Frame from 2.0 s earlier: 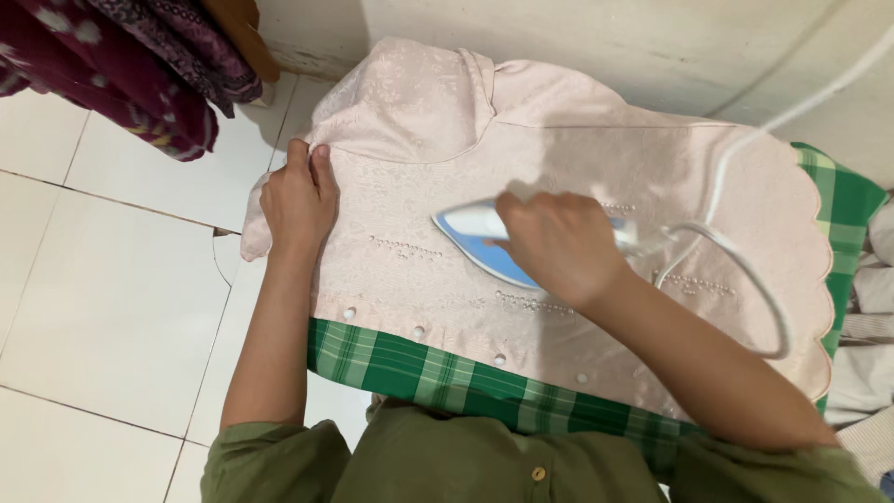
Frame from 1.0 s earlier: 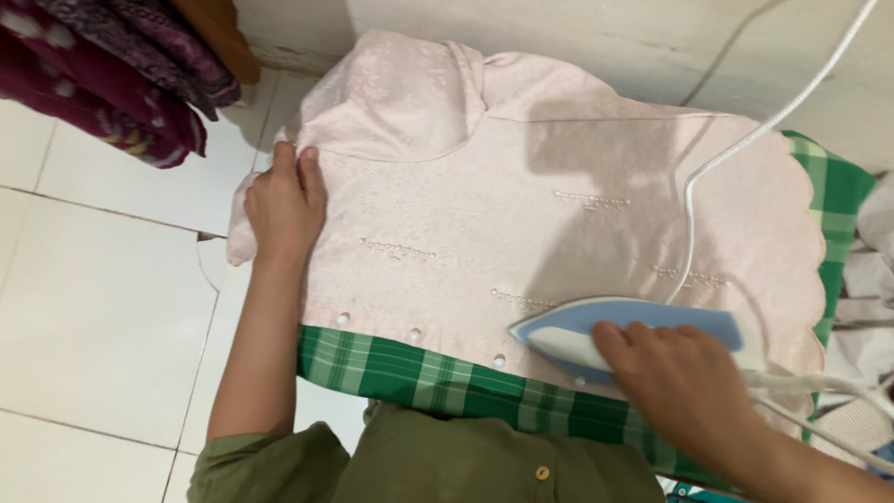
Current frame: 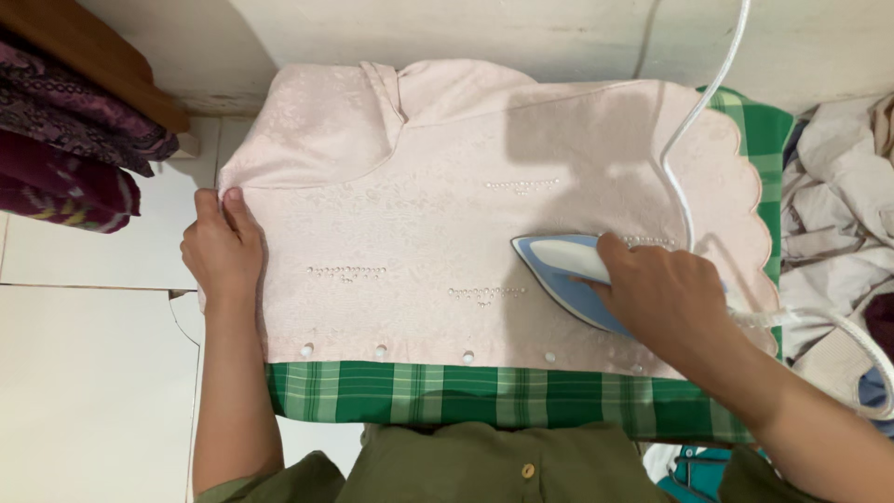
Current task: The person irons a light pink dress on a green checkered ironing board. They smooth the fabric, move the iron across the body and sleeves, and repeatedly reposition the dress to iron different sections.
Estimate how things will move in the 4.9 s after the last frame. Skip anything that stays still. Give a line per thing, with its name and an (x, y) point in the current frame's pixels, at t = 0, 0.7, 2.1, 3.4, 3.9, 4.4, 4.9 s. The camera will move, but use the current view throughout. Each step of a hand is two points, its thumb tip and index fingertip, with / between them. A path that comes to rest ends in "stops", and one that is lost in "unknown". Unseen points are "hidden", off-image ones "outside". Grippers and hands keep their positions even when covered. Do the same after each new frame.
blue and white clothes iron: (615, 282) (649, 310) (784, 342) (569, 311) (612, 296) (506, 229) (413, 242)
light pink dress: (475, 224) (475, 223) (481, 218) (480, 223) (483, 227) (466, 236) (444, 227)
left hand: (233, 193)/(228, 209) (232, 187)/(223, 211) (230, 186)/(224, 206) (241, 183)/(231, 201) (252, 246)/(226, 259) (257, 326)/(230, 346) (214, 330)/(210, 345)
right hand: (582, 277)/(622, 262) (656, 345)/(636, 336) (787, 404)/(748, 347) (566, 347)/(543, 335) (613, 329)/(591, 295) (489, 239)/(496, 206) (412, 267)/(406, 267)

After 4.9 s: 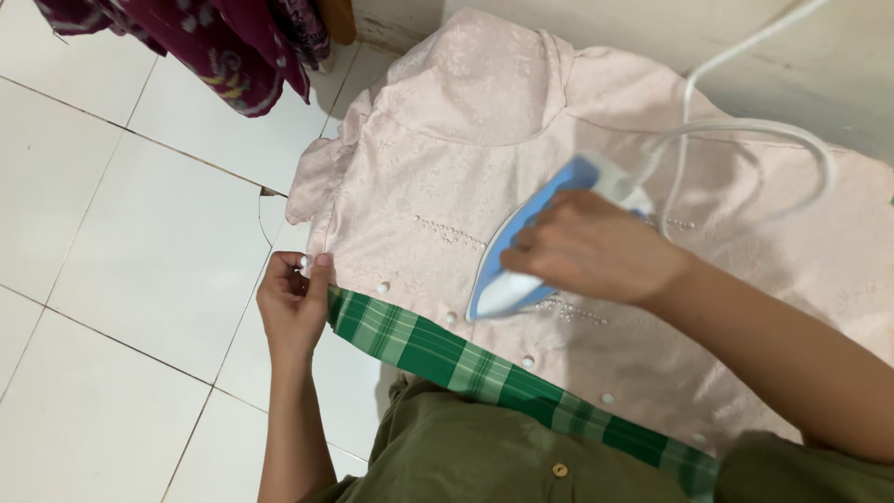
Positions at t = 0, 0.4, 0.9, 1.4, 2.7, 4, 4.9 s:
blue and white clothes iron: (552, 238) (521, 259) (510, 253) (449, 255) (719, 270) outside outside
light pink dress: (573, 231) (576, 234) (571, 229) (570, 234) (567, 256) stops
left hand: (323, 255)/(314, 267) (325, 254)/(316, 268) (317, 254)/(311, 267) (316, 251)/(311, 265) (314, 235)/(281, 219) (574, 204)/(578, 149) (563, 202)/(565, 149)
right hand: (541, 262)/(535, 260) (517, 299)/(520, 296) (516, 278)/(505, 277) (445, 275)/(442, 270) (690, 293)/(689, 243) outside outside

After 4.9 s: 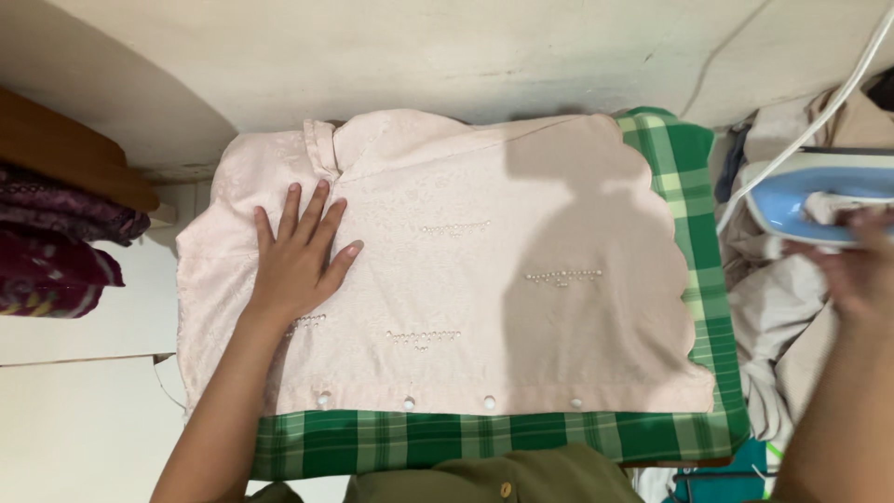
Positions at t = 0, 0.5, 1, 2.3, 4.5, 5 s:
blue and white clothes iron: (827, 200) (732, 203) (712, 215) stops
light pink dress: (447, 272) (447, 272) (447, 274) (461, 243) (455, 116) (333, 72)
left hand: (354, 247)/(340, 204) (180, 251)/(171, 240) (193, 268)/(217, 274) (173, 189)/(211, 172) outside unknown
right hand: (795, 220)/(815, 216) (698, 204)/(697, 203) (695, 158)/(704, 147) (444, 370)/(427, 361) (573, 158)/(576, 81) (465, 116)/(454, 96)

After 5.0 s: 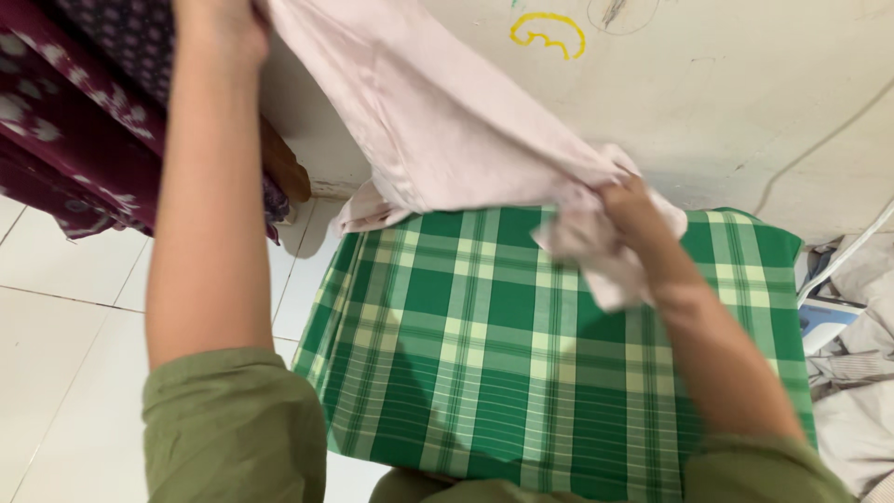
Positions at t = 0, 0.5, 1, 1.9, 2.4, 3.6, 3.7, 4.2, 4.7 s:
light pink dress: (461, 126) (282, 227) (366, 266) (375, 325) (461, 296) (482, 272) (486, 266) (492, 266) (495, 269)
right hand: (594, 184)/(585, 166) (273, 367)/(268, 378) (426, 232)/(422, 218) (526, 381)/(507, 403) (741, 400)/(744, 392) (763, 427)/(793, 370) (763, 407)/(796, 361) (779, 365)/(815, 357) (760, 404)/(781, 371)

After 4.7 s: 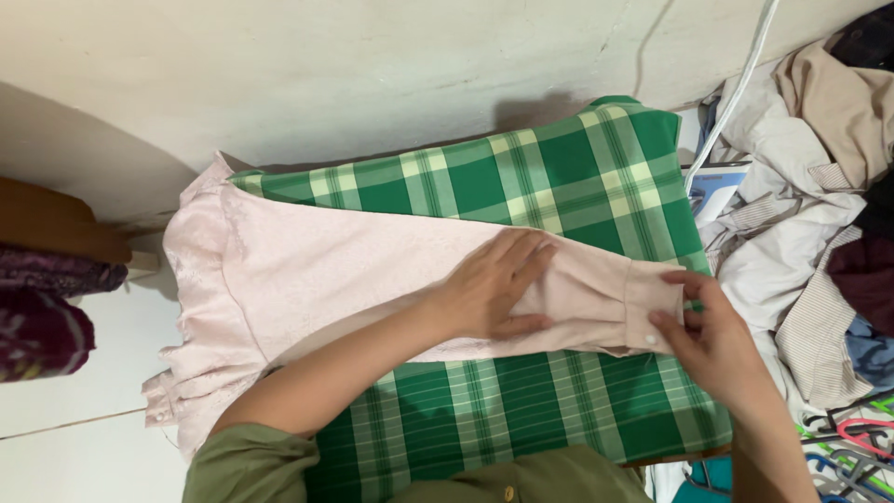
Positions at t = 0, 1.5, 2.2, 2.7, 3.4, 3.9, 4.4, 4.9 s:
blue and white clothes iron: (715, 193) (797, 182) (636, 290) (624, 289) (625, 283) (583, 289) (493, 290) (428, 264)
light pink dress: (356, 279) (346, 285) (346, 285) (346, 285) (346, 285) (346, 285) (319, 311) (282, 309)
left hand: (548, 319)/(550, 248) (440, 299)/(432, 238) (429, 282)/(431, 234) (410, 273)/(413, 226) (385, 264)/(375, 211) (368, 263)/(359, 216) (241, 211)/(244, 211) (190, 170)/(188, 195)
right hand: (654, 317)/(666, 276) (775, 228)/(787, 195) (588, 294)/(639, 265) (571, 312)/(600, 277) (585, 311)/(615, 265) (532, 300)/(565, 265) (455, 305)/(469, 256) (382, 281)/(409, 238)

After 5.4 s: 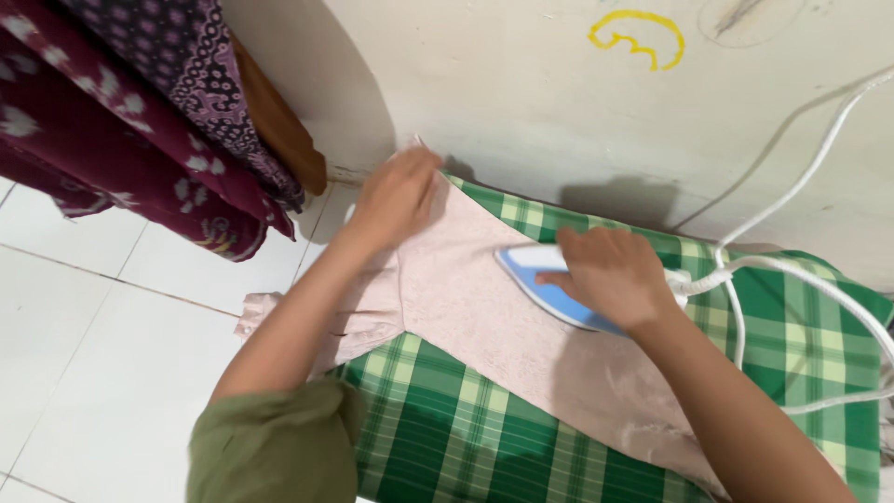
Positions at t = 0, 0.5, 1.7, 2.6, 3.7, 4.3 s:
blue and white clothes iron: (584, 286) (536, 265) (472, 270) (526, 363) (595, 320) (765, 453)
left hand: (432, 181)/(437, 162) (426, 234)/(423, 192) (368, 186)/(375, 165) (370, 185)/(381, 164) (416, 219)/(419, 189) (412, 222)/(414, 190)
right hand: (540, 283)/(580, 260) (494, 252)/(526, 225) (427, 259)/(448, 239) (471, 369)/(476, 331) (552, 296)/(569, 260) (748, 441)/(740, 386)

